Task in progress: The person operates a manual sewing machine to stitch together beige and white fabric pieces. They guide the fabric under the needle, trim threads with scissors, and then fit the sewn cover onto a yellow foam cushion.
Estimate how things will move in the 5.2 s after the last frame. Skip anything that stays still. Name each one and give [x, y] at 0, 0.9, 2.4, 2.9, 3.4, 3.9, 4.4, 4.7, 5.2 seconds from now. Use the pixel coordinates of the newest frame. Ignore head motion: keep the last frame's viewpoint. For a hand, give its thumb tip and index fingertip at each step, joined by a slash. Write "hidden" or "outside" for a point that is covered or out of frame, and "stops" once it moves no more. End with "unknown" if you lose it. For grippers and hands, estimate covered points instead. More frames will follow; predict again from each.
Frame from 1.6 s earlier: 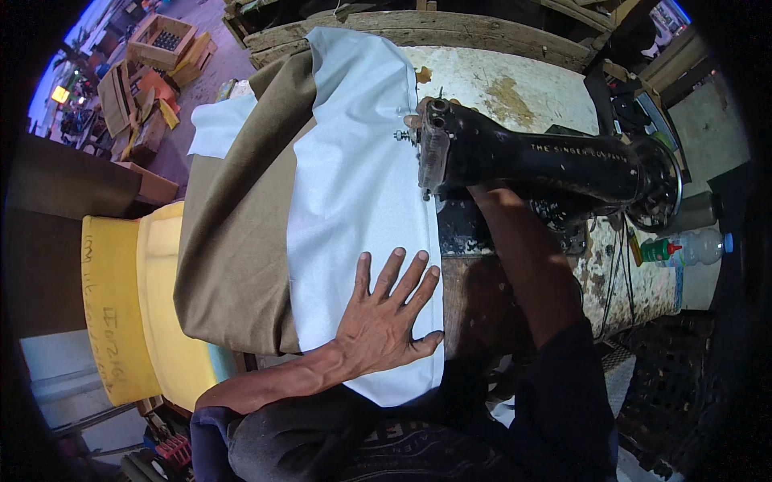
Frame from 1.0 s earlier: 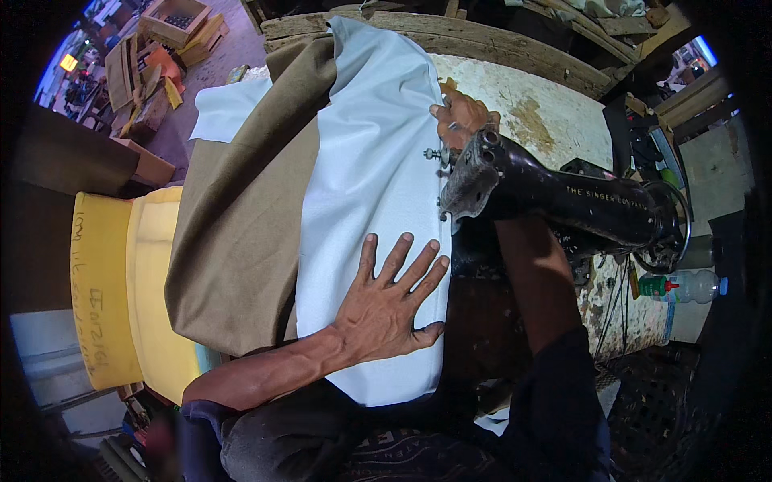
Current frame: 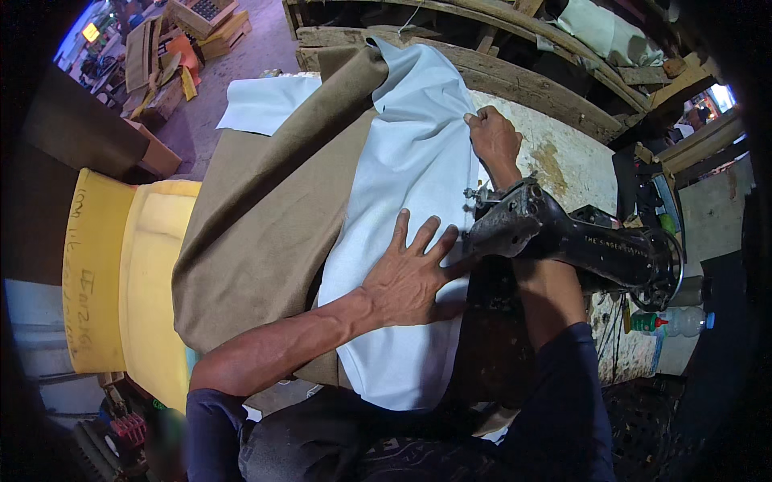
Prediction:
beige and white fabric cover: [338, 217] [319, 233] [342, 237] [356, 245] [363, 231] [360, 231] [349, 222] [339, 217] [342, 213]
left hand: [456, 305]/[472, 260] [358, 309]/[342, 302] [344, 356]/[347, 327] [410, 402]/[435, 384] [423, 380]/[443, 338] [424, 367]/[442, 339] [426, 371]/[444, 339] [429, 371]/[448, 340] [430, 351]/[453, 317]
right hand: [467, 119]/[479, 119] [441, 357]/[450, 353] [447, 371]/[450, 357] [444, 361]/[439, 342] [434, 386]/[433, 369] [436, 387]/[436, 371] [478, 193]/[486, 175] [456, 172]/[462, 162] [456, 143]/[468, 143]

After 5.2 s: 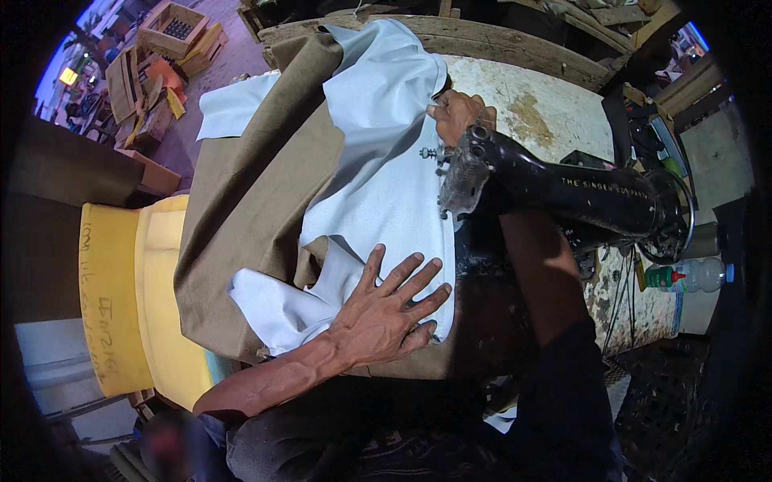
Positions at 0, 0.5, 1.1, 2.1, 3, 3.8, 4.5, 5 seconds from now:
beige and white fabric cover: [320, 199] [325, 192] [318, 191] [318, 221] [323, 197] [318, 203] stops
left hand: [426, 327]/[445, 289] [426, 294]/[445, 255] [435, 267]/[448, 232] [433, 364]/[426, 336] [433, 322]/[436, 284] [437, 304]/[439, 264] [443, 267]/[437, 234] [408, 342]/[420, 309]
right hand: [428, 110]/[443, 109] [432, 90]/[444, 90] [436, 76]/[448, 78] [447, 359]/[431, 341] [451, 138]/[456, 128] [439, 121]/[447, 112] [432, 93]/[446, 91] [476, 161]/[478, 141]

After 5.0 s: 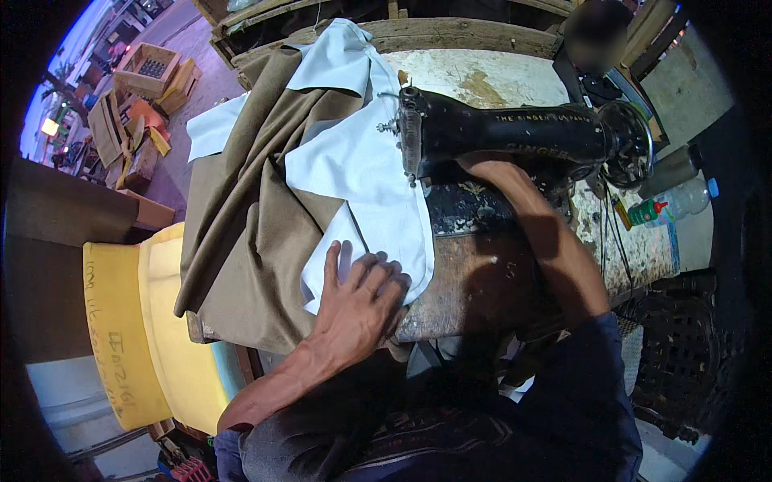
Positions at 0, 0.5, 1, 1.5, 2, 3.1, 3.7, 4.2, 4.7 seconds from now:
beige and white fabric cover: [299, 193] [303, 196] [303, 189] [298, 193] [294, 197] [291, 215] [278, 206] [286, 194] [290, 191]
left hand: [401, 311]/[406, 276] [397, 283]/[398, 270] [408, 255]/[414, 230] [404, 259]/[415, 230] [404, 246]/[416, 217] [229, 261]/[218, 233] [254, 267]/[244, 236] [391, 259]/[398, 224] [398, 245]/[398, 229]
right hand: [439, 138]/[438, 121] [437, 257]/[423, 238] [434, 273]/[423, 257] [436, 273]/[425, 259] [436, 255]/[422, 241] [433, 224]/[423, 212] [432, 227]/[420, 211] [427, 256]/[427, 233] [363, 341]/[371, 295]

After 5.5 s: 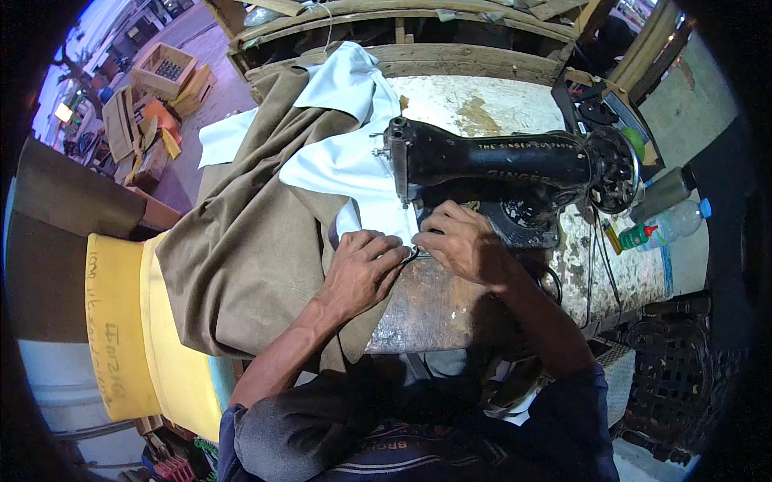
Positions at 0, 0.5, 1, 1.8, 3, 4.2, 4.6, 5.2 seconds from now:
beige and white fabric cover: [289, 205] [291, 210] [294, 215] [291, 219] [283, 222] [293, 222] [291, 220] [288, 217]
left hand: [394, 269]/[405, 251] [379, 276]/[401, 244] [384, 264]/[403, 231] [379, 253]/[405, 218] [392, 249]/[395, 230] [402, 255]/[403, 219] [369, 255]/[385, 230] [387, 252]/[367, 233]
right hand: [430, 252]/[420, 239] [440, 268]/[427, 248] [438, 253]/[423, 232] [444, 233]/[418, 222] [419, 223]/[417, 215] [424, 226]/[422, 217] [432, 228]/[424, 212] [424, 241]/[411, 226]

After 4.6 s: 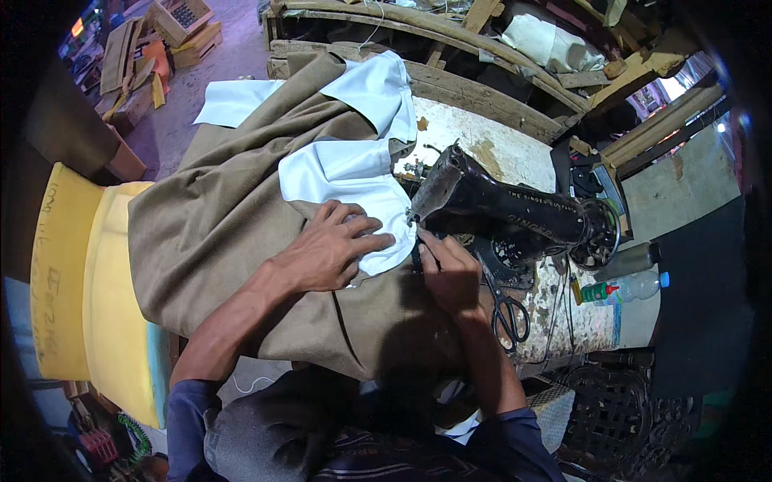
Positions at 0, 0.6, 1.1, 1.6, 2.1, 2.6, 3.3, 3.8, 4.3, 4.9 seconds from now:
beige and white fabric cover: [287, 207] [287, 203] [288, 195] stops
left hand: [360, 262]/[383, 241] [388, 264]/[366, 241] [395, 263]/[391, 237] [382, 271]/[389, 248] [381, 271]/[393, 241] [377, 263]/[393, 235] [375, 270]/[394, 245] [390, 279]/[396, 247] [385, 271]/[394, 235] [384, 277]/[398, 247]
right hand: [424, 249]/[422, 233] [414, 261]/[407, 244] [407, 266]/[405, 252] [407, 270]/[405, 252] [403, 271]/[403, 252] [397, 277]/[391, 256] [413, 289]/[404, 273] [411, 304]/[405, 287] [412, 294]/[406, 274] [411, 290]/[408, 273]

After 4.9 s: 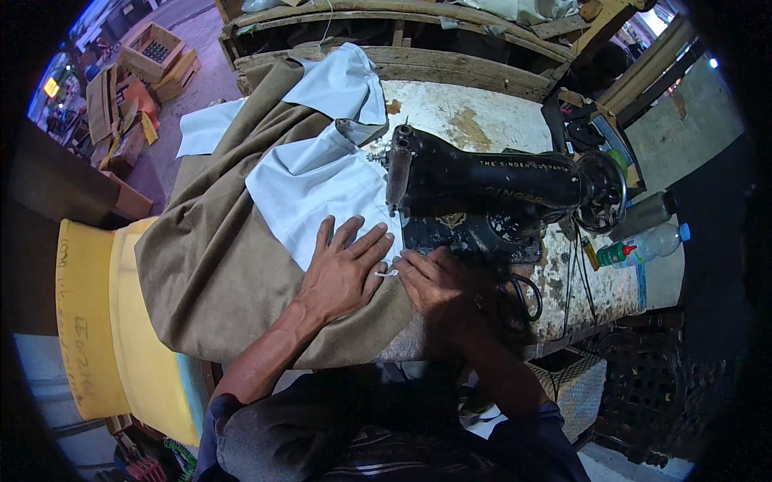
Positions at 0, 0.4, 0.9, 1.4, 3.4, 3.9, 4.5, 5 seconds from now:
beige and white fabric cover: [271, 207] [274, 206] [271, 210] [272, 212] [270, 222] [266, 209] [271, 186] [274, 187]
left hand: [379, 271]/[388, 238] [377, 273]/[388, 246] [378, 272]/[389, 248] [378, 264]/[391, 239] [372, 222]/[385, 204] [368, 215]/[382, 186] [361, 212]/[373, 186] [359, 209]/[373, 186]
right hand: [409, 281]/[402, 264] [407, 280]/[402, 265] [407, 279]/[402, 261] [408, 276]/[400, 258] [426, 228]/[426, 220] [459, 154]/[430, 143] [432, 166]/[415, 163] [595, 167]/[600, 173]

